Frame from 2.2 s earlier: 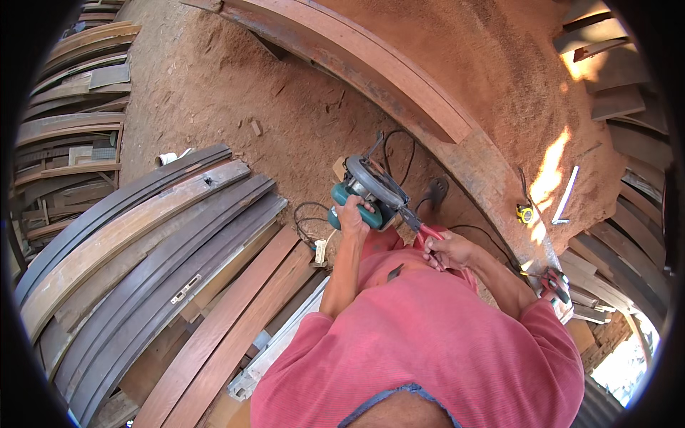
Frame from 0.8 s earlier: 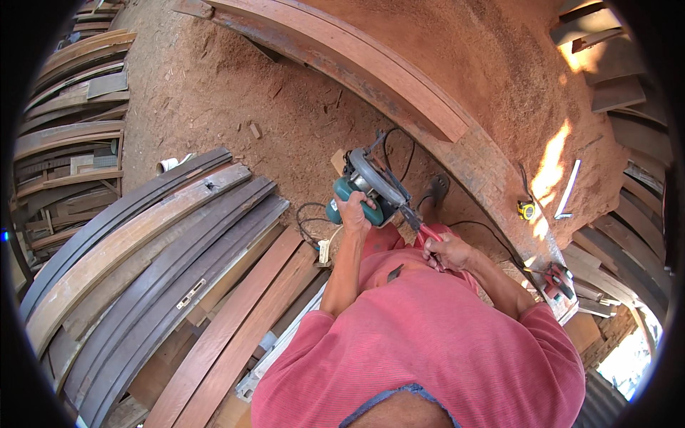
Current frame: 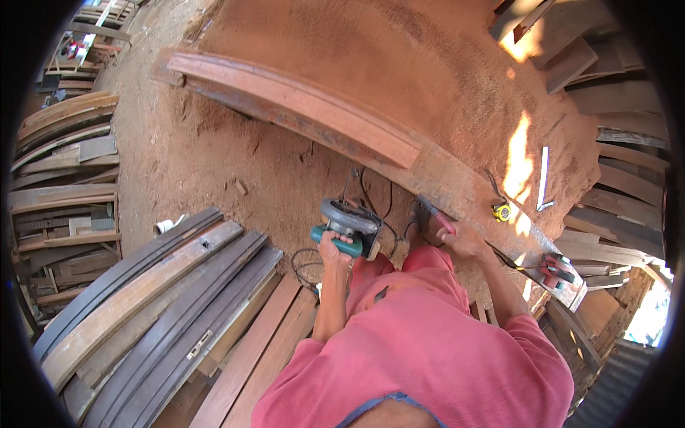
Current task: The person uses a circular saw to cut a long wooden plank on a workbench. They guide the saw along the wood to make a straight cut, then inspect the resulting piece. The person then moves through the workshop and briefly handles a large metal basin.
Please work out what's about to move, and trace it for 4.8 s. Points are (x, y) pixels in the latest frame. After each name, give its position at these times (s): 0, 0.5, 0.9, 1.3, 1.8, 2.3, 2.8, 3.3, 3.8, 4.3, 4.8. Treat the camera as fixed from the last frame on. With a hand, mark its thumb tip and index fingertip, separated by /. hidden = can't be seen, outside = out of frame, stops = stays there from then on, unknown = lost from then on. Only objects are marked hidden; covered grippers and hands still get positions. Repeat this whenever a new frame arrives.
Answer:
teal circular saw: (347, 228) (366, 230) (380, 229) (363, 245) (339, 237) (326, 237) (410, 209) (429, 190) (427, 186) (421, 184) (402, 170)
red-handled pliers: (443, 220) (472, 200) (474, 198) (474, 198) (474, 198) (474, 198) (474, 198) hidden hidden hidden hidden
left hand: (335, 232)/(334, 233) (352, 231)/(351, 234) (363, 230)/(363, 233) (347, 226)/(359, 220) (314, 244)/(333, 229) (300, 260)/(316, 250) (372, 209)/(383, 199) (393, 183)/(394, 178) (393, 179)/(392, 173) (388, 175)/(387, 172) (369, 165)/(370, 164)
right hand: (443, 238)/(441, 236) (474, 170)/(466, 157) unknown

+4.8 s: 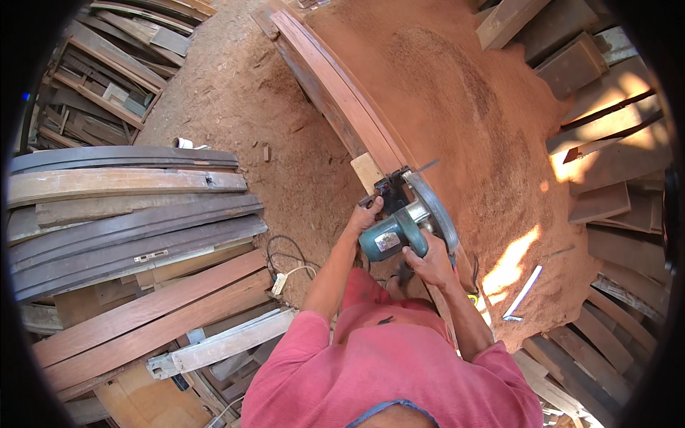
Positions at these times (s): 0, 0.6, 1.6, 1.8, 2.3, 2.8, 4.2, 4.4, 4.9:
teal circular saw: (405, 216) (401, 208) (395, 193) (390, 191) (385, 182) (377, 166) (355, 131) (351, 127) (345, 119)
left hand: (380, 197)/(382, 197) (377, 189)/(380, 189) (381, 223)/(384, 211) (391, 228)/(386, 213) (389, 214)/(382, 203) (383, 196)/(377, 188) (364, 164)/(360, 158) (361, 161)/(356, 156) (356, 153)/(348, 151)
right hand: (406, 250)/(412, 244) (402, 239)/(407, 232) (392, 222)/(396, 214) (389, 220)/(392, 211) (385, 207)/(387, 197) (376, 188)/(379, 179) (349, 144)/(352, 137) (346, 139)/(350, 133) (336, 129)/(342, 122)

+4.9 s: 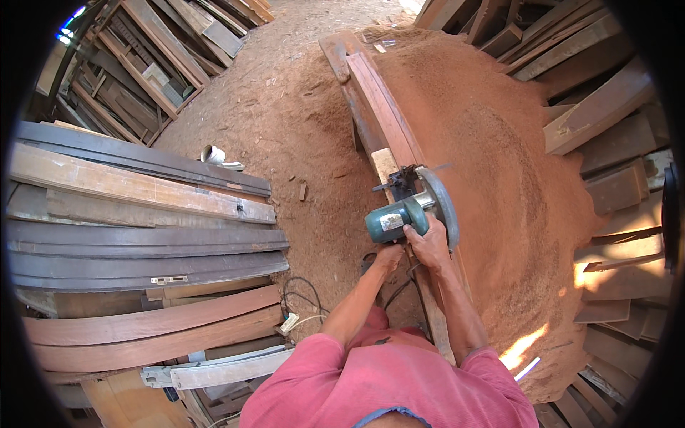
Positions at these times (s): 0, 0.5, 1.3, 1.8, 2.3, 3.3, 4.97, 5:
teal circular saw: (410, 207) (405, 195) (399, 177) (393, 161) (396, 161) (389, 149) (374, 117) (374, 117)
left hand: (408, 237)/(401, 233) (405, 228)/(398, 224) (402, 205)/(399, 199) (396, 187)/(395, 182) (398, 192)/(396, 187) (390, 182)/(387, 176) (379, 150)/(376, 144) (379, 149)/(376, 143)
right hand: (407, 227)/(412, 219) (404, 213)/(407, 206) (397, 190)/(400, 183) (389, 171)/(394, 165) (391, 169)/(395, 165) (383, 156)/(389, 152) (368, 122)/(372, 118) (368, 121)/(372, 118)

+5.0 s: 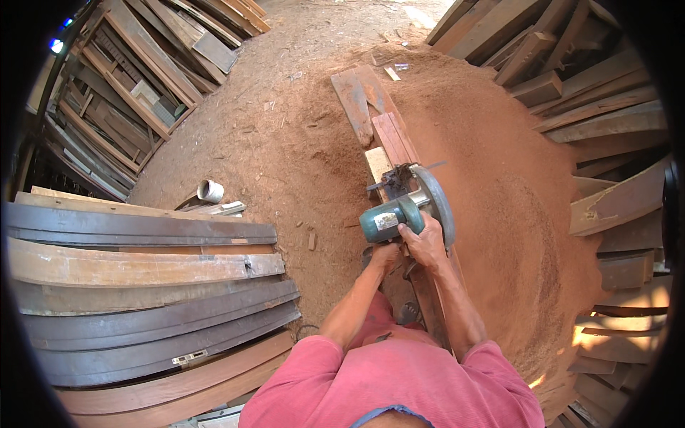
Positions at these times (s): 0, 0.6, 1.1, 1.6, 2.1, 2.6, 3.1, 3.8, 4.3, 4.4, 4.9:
teal circular saw: (405, 205) (398, 191) (395, 180) (392, 178) (390, 164) (383, 155) (380, 148) (376, 139) (372, 128) (371, 125) (364, 110)
left hand: (406, 237)/(403, 228) (398, 223)/(393, 218) (396, 213)/(392, 203) (393, 211)/(389, 202) (390, 196)/(386, 195) (384, 186)/(382, 186) (383, 178)/(382, 177) (380, 172)/(378, 166) (376, 157)/(375, 149) (375, 152)/(374, 148) (368, 138)/(367, 134)
right hand: (403, 226)/(407, 218) (395, 210)/(400, 204) (391, 194)/(396, 187) (387, 187)/(393, 181) (384, 177)/(389, 171) (378, 165)/(383, 160) (374, 155)/(380, 152) (371, 144)/(375, 141) (367, 131)/(370, 129) (366, 129)/(368, 126) (357, 109)/(357, 105)

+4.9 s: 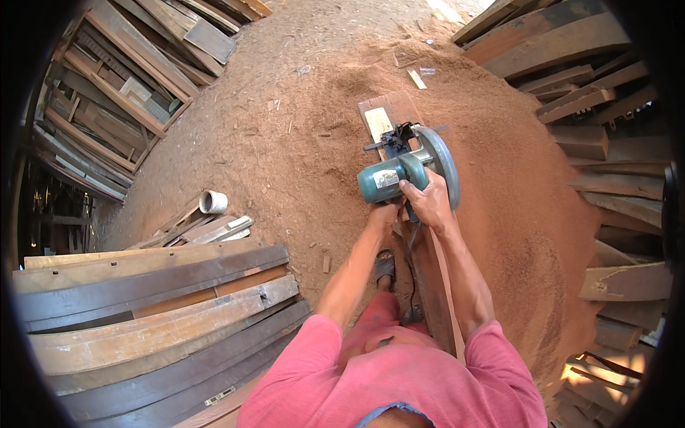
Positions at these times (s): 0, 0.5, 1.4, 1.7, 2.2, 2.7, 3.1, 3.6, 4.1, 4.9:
teal circular saw: (407, 168) (393, 153) (486, 317) (485, 386) outside (354, 393) (360, 389) (368, 377) (371, 384) (372, 386)
long reddish wooden plank: (442, 280) (442, 280) (442, 280) (442, 280) (458, 292) (455, 284) (459, 287) (459, 293) (448, 293) (427, 292)
left hand: (406, 195)/(404, 188) (392, 182)/(390, 175) (462, 318)/(469, 301) (459, 381)/(469, 370) (443, 303)/(478, 297) (444, 260)/(466, 254) (441, 257)/(464, 247) (432, 273)/(459, 262) (420, 284)/(434, 266) (406, 302)/(401, 290)
right hand: (405, 182)/(405, 172) (389, 171)/(394, 162) (465, 365)/(478, 353) (467, 413)/(474, 409) outside (359, 394)/(355, 394) (363, 389)/(359, 388) (371, 377)/(365, 376) (373, 383)/(369, 383) (373, 385)/(368, 385)

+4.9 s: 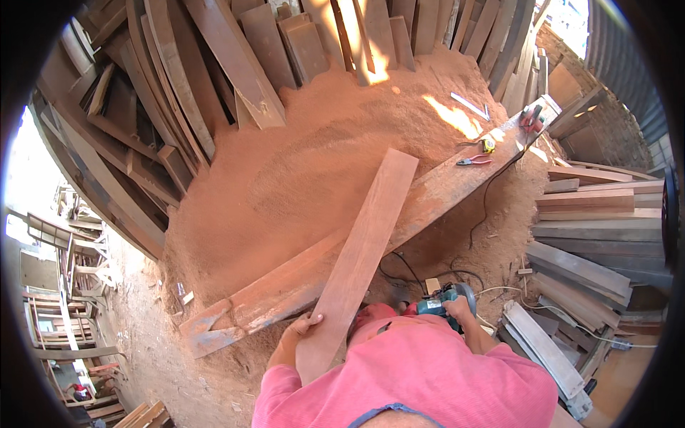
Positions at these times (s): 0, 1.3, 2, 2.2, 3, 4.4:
teal circular saw: (445, 303) (458, 282) (484, 254) (486, 246) (484, 235) (493, 209)
long reddish wooden plank: (353, 267) (358, 275) (378, 261) (388, 253) (386, 253) hidden
left hand: (321, 317)/(325, 314) (343, 319)/(339, 321) (392, 332)/(401, 326) (402, 321)/(410, 316) (399, 325)/(410, 321) unknown
right hand: (444, 303)/(446, 308) (457, 277)/(460, 282) (481, 253)/(484, 257) (483, 249)/(487, 252) (483, 231)/(483, 236) (493, 211)/(495, 214)

